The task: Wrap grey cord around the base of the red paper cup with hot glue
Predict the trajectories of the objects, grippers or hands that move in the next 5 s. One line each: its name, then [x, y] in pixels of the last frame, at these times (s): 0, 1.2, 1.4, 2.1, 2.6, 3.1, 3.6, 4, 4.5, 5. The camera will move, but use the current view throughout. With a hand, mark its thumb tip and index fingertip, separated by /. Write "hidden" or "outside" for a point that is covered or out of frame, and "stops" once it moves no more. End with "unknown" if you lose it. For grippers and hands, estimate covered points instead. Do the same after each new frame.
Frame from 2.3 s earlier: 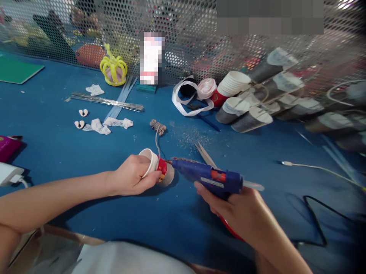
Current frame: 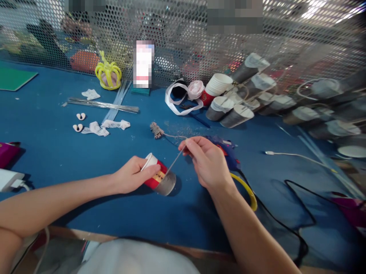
red paper cup: [158, 175] [160, 179] [160, 179] [160, 177] [159, 166] [159, 160] [158, 168] [160, 176] [158, 172] [156, 173]
grey cord bundle: [157, 131] [157, 130] [157, 130] [157, 130] [157, 131] [157, 131] [157, 131] [153, 122] [161, 103] [161, 103]
left hand: [161, 166]/[150, 181] [158, 178]/[139, 189] [158, 179]/[140, 189] [155, 170]/[139, 185] [158, 153]/[165, 162] [161, 161]/[162, 165] [164, 174]/[161, 173] [164, 182]/[153, 183] [166, 174]/[159, 178] [167, 166]/[150, 176]
right hand: [185, 139]/[183, 146] [169, 149]/[168, 156] [167, 151]/[167, 157] [161, 155]/[164, 162] [162, 153]/[164, 159] [167, 166]/[165, 152] [166, 162]/[159, 158] [170, 106]/[159, 117] [164, 109]/[164, 119] [163, 153]/[142, 152]

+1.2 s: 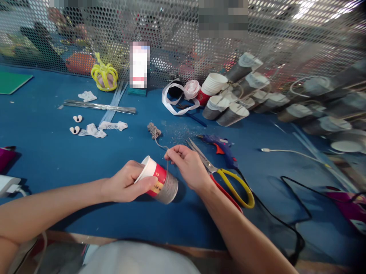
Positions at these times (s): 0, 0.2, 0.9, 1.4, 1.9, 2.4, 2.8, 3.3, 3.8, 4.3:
red paper cup: [158, 180] [158, 180] [158, 177] [157, 167] [156, 161] [155, 168] [157, 176] [156, 172] stops
grey cord bundle: [154, 131] [155, 131] [154, 131] [154, 132] [154, 131] [154, 131] [150, 122] [157, 104] stops
left hand: [156, 179]/[137, 190] [155, 179]/[138, 191] [153, 171]/[136, 186] [155, 154]/[162, 162] [158, 161]/[159, 165] [162, 174]/[159, 173] [162, 182]/[151, 184] [164, 174]/[157, 178] [164, 167]/[148, 177] [164, 165]/[147, 176]
right hand: [166, 149]/[165, 156] [165, 151]/[164, 158] [158, 155]/[162, 163] [159, 153]/[162, 159] [164, 166]/[162, 152] [163, 162]/[157, 158] [166, 106]/[156, 118] [161, 109]/[161, 119] [160, 153]/[140, 153] [164, 155]/[145, 160]

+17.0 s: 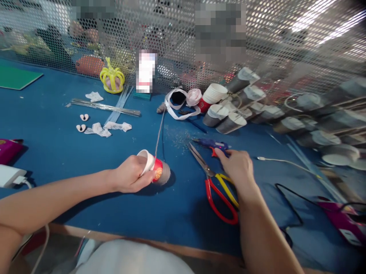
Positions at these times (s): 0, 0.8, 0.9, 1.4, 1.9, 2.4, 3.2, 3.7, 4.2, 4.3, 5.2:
red paper cup: [155, 169] [156, 172] [156, 173] [159, 181] [160, 182] [160, 183] [159, 181] [158, 175] [154, 160] [154, 160] [160, 166]
left hand: [154, 171]/[143, 182] [157, 163]/[142, 176] [158, 161]/[145, 176] [160, 173]/[143, 186] [159, 177]/[144, 189] [159, 180]/[142, 191] [157, 175]/[145, 191] [155, 157]/[155, 176] [154, 143]/[159, 158] [152, 144]/[160, 160] [165, 170]/[165, 180]
right hand: [215, 149]/[224, 155] [180, 145]/[180, 150] [184, 144]/[183, 149] [177, 145]/[176, 152] [169, 150]/[169, 159] [161, 156]/[165, 165] [157, 159]/[165, 170] [154, 160]/[163, 169] [161, 168]/[164, 165] [159, 170]/[163, 165] [171, 166]/[177, 172]

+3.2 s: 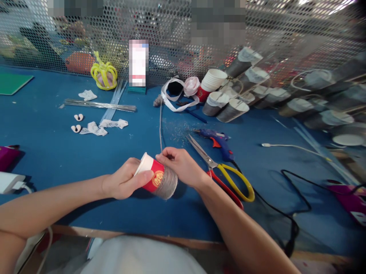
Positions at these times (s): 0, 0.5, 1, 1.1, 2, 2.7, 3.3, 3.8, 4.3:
red paper cup: [157, 177] [156, 171] [151, 155] [151, 155] [158, 162] [158, 167] [154, 161] [154, 161] [152, 156]
blue hot glue gun: [218, 141] [218, 141] [218, 141] [218, 141] [218, 141] [218, 141] [219, 141] [232, 129] [204, 149]
left hand: [153, 171]/[144, 187] [152, 153]/[153, 172] [150, 138]/[156, 153] [148, 139]/[158, 155] [162, 165]/[164, 175] [164, 160]/[158, 171] [155, 153]/[148, 170] [154, 151]/[146, 169] [152, 151]/[138, 165]
right hand: [154, 155]/[164, 164] [152, 156]/[162, 163] [159, 163]/[163, 160] [158, 165]/[161, 159] [169, 161]/[176, 166] [165, 149]/[150, 150] [227, 139]/[227, 137] [222, 140]/[225, 139] [190, 161]/[186, 158]

